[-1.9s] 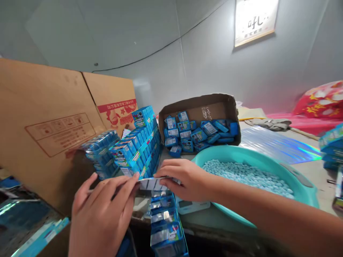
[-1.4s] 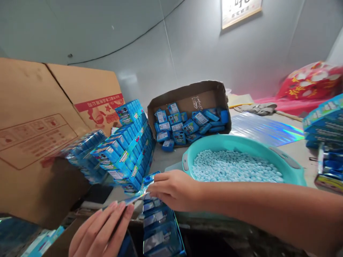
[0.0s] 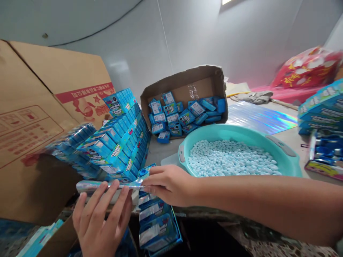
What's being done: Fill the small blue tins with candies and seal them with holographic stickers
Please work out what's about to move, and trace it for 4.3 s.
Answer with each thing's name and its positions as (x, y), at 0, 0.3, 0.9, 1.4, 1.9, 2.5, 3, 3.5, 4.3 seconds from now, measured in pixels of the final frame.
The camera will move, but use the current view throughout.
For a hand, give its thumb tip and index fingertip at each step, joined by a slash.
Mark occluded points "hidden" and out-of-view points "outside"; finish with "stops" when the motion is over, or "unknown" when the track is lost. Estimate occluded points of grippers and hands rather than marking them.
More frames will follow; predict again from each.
holographic sticker sheet: (114, 186) (112, 187) (111, 189) (110, 189) (112, 188) (113, 188) (112, 195) (111, 191) (109, 191)
left hand: (126, 193)/(126, 186) (126, 197)/(128, 189) (124, 193)/(127, 188) (124, 196)/(128, 193) (123, 198)/(129, 191) (123, 195)/(121, 187) (114, 210)/(126, 200) unknown
right hand: (145, 189)/(143, 191) (144, 188)/(143, 193) (145, 191)/(142, 193) (144, 193)/(141, 193) (144, 195)/(141, 196) (144, 195)/(141, 196) (144, 198)/(141, 200) (144, 191)/(141, 195) (143, 193)/(141, 197)

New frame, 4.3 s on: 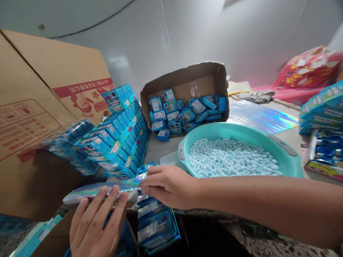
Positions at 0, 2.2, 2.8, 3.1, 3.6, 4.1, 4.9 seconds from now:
holographic sticker sheet: (107, 188) (195, 128) (183, 138) stops
holographic sticker strip: hidden (135, 188) (138, 185) (140, 185) (144, 181) (144, 185) (137, 189)
left hand: (120, 199)/(126, 193) (134, 186)/(130, 185) (134, 184)/(129, 183) (133, 183)/(129, 181) (137, 180)/(132, 178) (137, 183)/(133, 180) (129, 185)/(126, 184)
right hand: (143, 191)/(140, 195) (202, 116)/(209, 117) (142, 183)/(140, 177) (147, 180)/(147, 183) (152, 177)/(144, 174) (153, 181)/(144, 178) (154, 181)/(147, 184)

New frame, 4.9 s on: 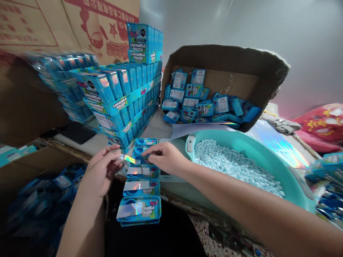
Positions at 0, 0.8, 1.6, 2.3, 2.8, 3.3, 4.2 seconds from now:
holographic sticker sheet: (199, 129) (199, 129) (199, 129) (199, 129) (199, 129) (202, 127) (199, 87)
holographic sticker strip: (129, 158) (133, 158) (134, 158) (136, 159) (145, 157) stops
left hand: (123, 151)/(118, 147) (127, 151)/(120, 147) (132, 151)/(126, 148) (132, 154)/(126, 148) (136, 158)/(130, 155) (129, 161)/(125, 159) (116, 157)/(110, 154)
right hand: (151, 158)/(142, 158) (138, 156)/(140, 162) (142, 155)/(148, 161) (141, 160)/(150, 156) (160, 142)/(152, 138) (183, 141)/(178, 124) (242, 85)/(231, 85)

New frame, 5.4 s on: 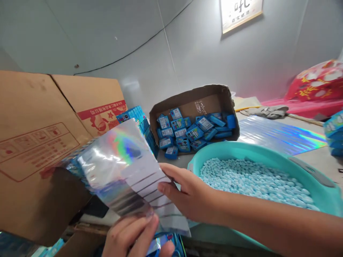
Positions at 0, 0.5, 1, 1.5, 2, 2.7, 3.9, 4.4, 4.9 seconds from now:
holographic sticker sheet: (134, 175) (95, 206) (137, 220) (147, 210) (145, 213) (143, 213) (143, 212) (142, 211) (139, 216)
right hand: (159, 186)/(144, 176) (168, 180)/(146, 177) (163, 199)/(150, 196) (157, 215)/(157, 216) (162, 206)/(159, 210) (158, 210)/(157, 212) (158, 212)/(158, 213) (158, 213)/(159, 216) (157, 216)/(158, 219)

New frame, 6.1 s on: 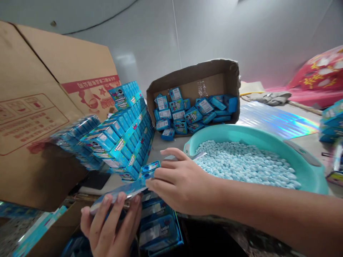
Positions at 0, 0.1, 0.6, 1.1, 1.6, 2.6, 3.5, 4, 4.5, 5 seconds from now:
holographic sticker sheet: (134, 188) (134, 187) (130, 179) (132, 185) (135, 174) (211, 161) stops
holographic sticker strip: hidden hidden hidden hidden hidden (134, 174) (140, 171) stops
left hand: (132, 197)/(137, 201) (134, 196)/(137, 198) (129, 196)/(130, 202) (136, 191)/(140, 192) (133, 195)/(136, 196) (131, 173)/(126, 176) (136, 170)/(134, 173) (138, 169)/(135, 173) (140, 170)/(137, 174) (137, 172)/(135, 176)
right hand: (155, 184)/(153, 187) (156, 182)/(153, 185) (157, 171)/(154, 172) (157, 177)/(155, 181) (160, 160)/(156, 162) (202, 116)/(205, 115) (142, 164)/(145, 173) (146, 168)/(143, 171) (139, 166)/(141, 171) (146, 171)/(143, 172)

